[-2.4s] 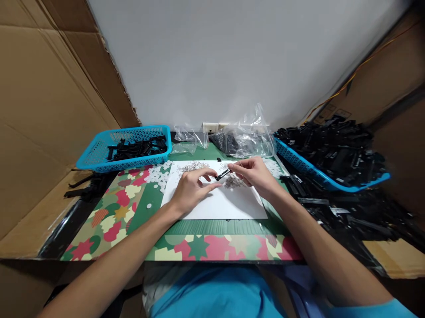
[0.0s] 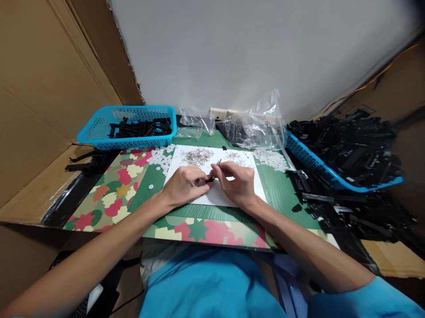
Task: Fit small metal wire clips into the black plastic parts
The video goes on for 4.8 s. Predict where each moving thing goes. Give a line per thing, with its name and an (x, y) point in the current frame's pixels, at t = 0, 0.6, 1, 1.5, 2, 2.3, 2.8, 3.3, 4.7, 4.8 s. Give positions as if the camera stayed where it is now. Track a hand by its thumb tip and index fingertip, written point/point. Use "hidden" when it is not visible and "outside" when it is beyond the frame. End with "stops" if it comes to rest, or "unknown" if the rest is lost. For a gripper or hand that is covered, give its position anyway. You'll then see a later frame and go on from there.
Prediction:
black plastic part: (211, 178) (202, 157) (195, 152) (188, 151) (196, 146) (199, 129) (211, 146) (212, 159) (212, 170) (212, 171)
left hand: (208, 183)/(205, 187) (197, 164)/(198, 157) (191, 161)/(190, 158) (190, 158)/(190, 157) (194, 155)/(202, 156) (202, 134)/(208, 137) (209, 157)/(214, 159) (214, 168)/(218, 174) (218, 177)/(210, 181) (218, 177)/(210, 181)
right hand: (213, 168)/(214, 174) (247, 142)/(244, 150) (212, 165)/(210, 166) (215, 162)/(212, 163) (213, 165)/(211, 167) (212, 165)/(212, 168) (218, 166)/(216, 169) (217, 163)/(217, 167) (219, 169)/(218, 173) (219, 170)/(218, 174)

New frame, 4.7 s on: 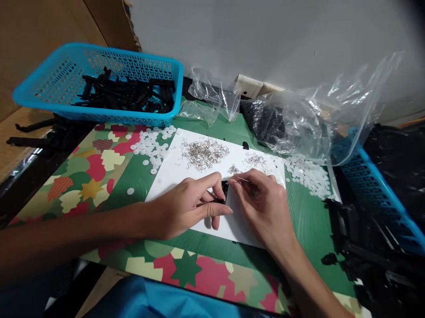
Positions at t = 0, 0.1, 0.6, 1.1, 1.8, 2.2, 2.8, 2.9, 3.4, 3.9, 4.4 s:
thin metal pick tool: (238, 179) (238, 182) (236, 188) (236, 190) (235, 191) (235, 191) (236, 191) (237, 180) (259, 169) (253, 173) (251, 176)
left hand: (233, 208)/(217, 204) (233, 208)/(217, 205) (233, 212)/(218, 203) (234, 213)/(217, 206) (233, 211)/(216, 206) (233, 211)/(216, 206) (233, 211)/(216, 206) (233, 211)/(216, 206) (231, 211)/(217, 208) (226, 209)/(215, 207) (225, 204)/(215, 203)
right hand: (233, 181)/(231, 187) (233, 183)/(231, 188) (233, 185)/(231, 187) (231, 185)/(231, 188) (233, 185)/(230, 189) (231, 183)/(229, 188) (231, 183)/(229, 191) (234, 181)/(232, 186) (249, 168)/(238, 179) (245, 169)/(233, 178) (244, 172)/(232, 177)

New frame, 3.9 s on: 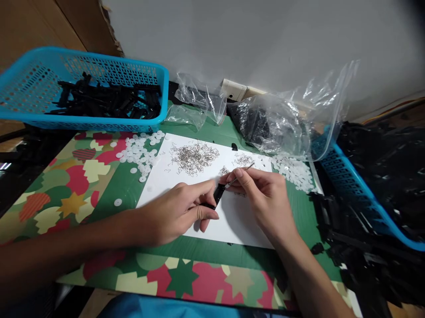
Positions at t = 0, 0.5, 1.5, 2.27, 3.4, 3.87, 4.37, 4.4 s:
black plastic part: (218, 193) (217, 192) (212, 190) (317, 209) stops
thin metal pick tool: (242, 173) (240, 176) (244, 191) (338, 242) hidden (323, 232) (319, 232) (317, 231)
left hand: (219, 211)/(207, 210) (217, 206)/(208, 206) (210, 188)/(203, 189) (215, 213)/(215, 224) (151, 101)/(159, 116) (133, 107)/(125, 103) unknown
right hand: (234, 170)/(224, 179) (233, 173)/(222, 179) (232, 194)/(225, 190) (328, 230)/(329, 236) unknown

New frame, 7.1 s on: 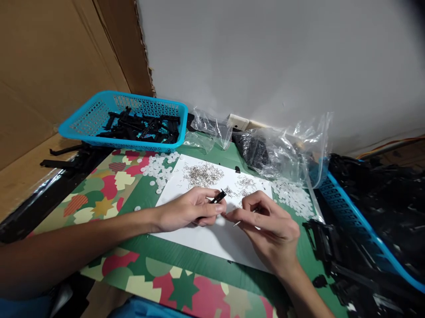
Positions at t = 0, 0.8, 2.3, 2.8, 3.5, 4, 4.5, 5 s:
black plastic part: (216, 198) (210, 198) (231, 203) (230, 200) (230, 198) (231, 214) stops
thin metal pick tool: (242, 219) (235, 208) (245, 232) (243, 228) (246, 219) (250, 213) (247, 205) (243, 199)
left hand: (230, 207)/(221, 214) (227, 201)/(221, 208) (207, 208)/(219, 220) (212, 206)/(215, 217) (209, 209)/(219, 220) (223, 223)/(232, 218) (220, 215)/(223, 210) (218, 217)/(222, 217)
right hand: (237, 213)/(227, 217) (228, 206)/(225, 208) (243, 224)/(234, 217) (237, 223)/(230, 218) (236, 220)/(238, 195) (244, 215)/(241, 211) (247, 208)/(241, 203) (236, 205)/(233, 206)

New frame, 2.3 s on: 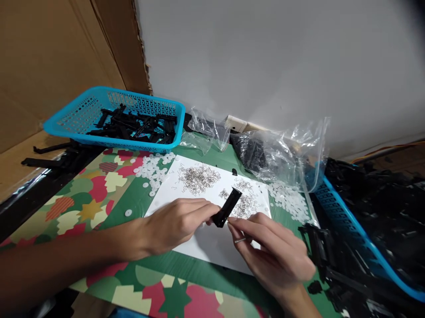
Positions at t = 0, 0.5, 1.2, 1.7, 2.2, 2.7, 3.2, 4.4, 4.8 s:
black plastic part: (227, 208) (226, 204) (226, 203) (227, 219) (227, 216) (225, 218) (219, 220) (224, 217) (214, 180)
thin metal pick tool: (242, 239) (240, 235) (242, 226) (246, 219) (244, 210) (240, 204) (237, 208) (249, 215) (292, 199)
left hand: (202, 213)/(214, 225) (207, 211)/(210, 222) (204, 213)/(214, 225) (219, 229)/(228, 223) (215, 219)/(219, 214) (214, 222)/(218, 222) (212, 221)/(214, 223) (213, 218)/(221, 217) (205, 182)/(203, 179)
right hand: (239, 230)/(230, 224) (233, 228)/(226, 224) (232, 225)/(235, 200) (241, 220)/(237, 216) (243, 213)/(237, 207) (232, 210)/(229, 211) (229, 212)/(227, 217) (242, 212)/(238, 214) (286, 191)/(280, 201)

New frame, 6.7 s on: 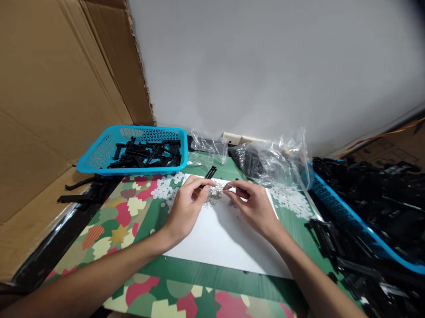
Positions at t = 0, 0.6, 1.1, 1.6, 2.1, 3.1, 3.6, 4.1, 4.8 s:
black plastic part: (207, 177) (213, 180) (213, 182) (214, 184) (211, 179) (215, 182) (220, 185) (216, 184) (229, 210)
thin metal pick tool: (232, 192) (231, 191) (231, 192) (232, 193) (232, 193) (233, 199) (232, 213) (235, 204) (248, 202)
left hand: (210, 185)/(216, 185) (217, 192)/(219, 192) (217, 194)/(219, 194) (218, 195)/(220, 195) (216, 190)/(217, 194) (218, 190)/(220, 198) (221, 193)/(219, 203) (221, 194)/(220, 201) (229, 214)/(231, 215)
right hand: (227, 190)/(225, 192) (225, 190)/(224, 191) (222, 192)/(221, 194) (222, 191)/(222, 195) (224, 191)/(224, 195) (227, 195)/(224, 197) (233, 203)/(222, 201) (227, 200)/(222, 202) (245, 201)/(244, 204)

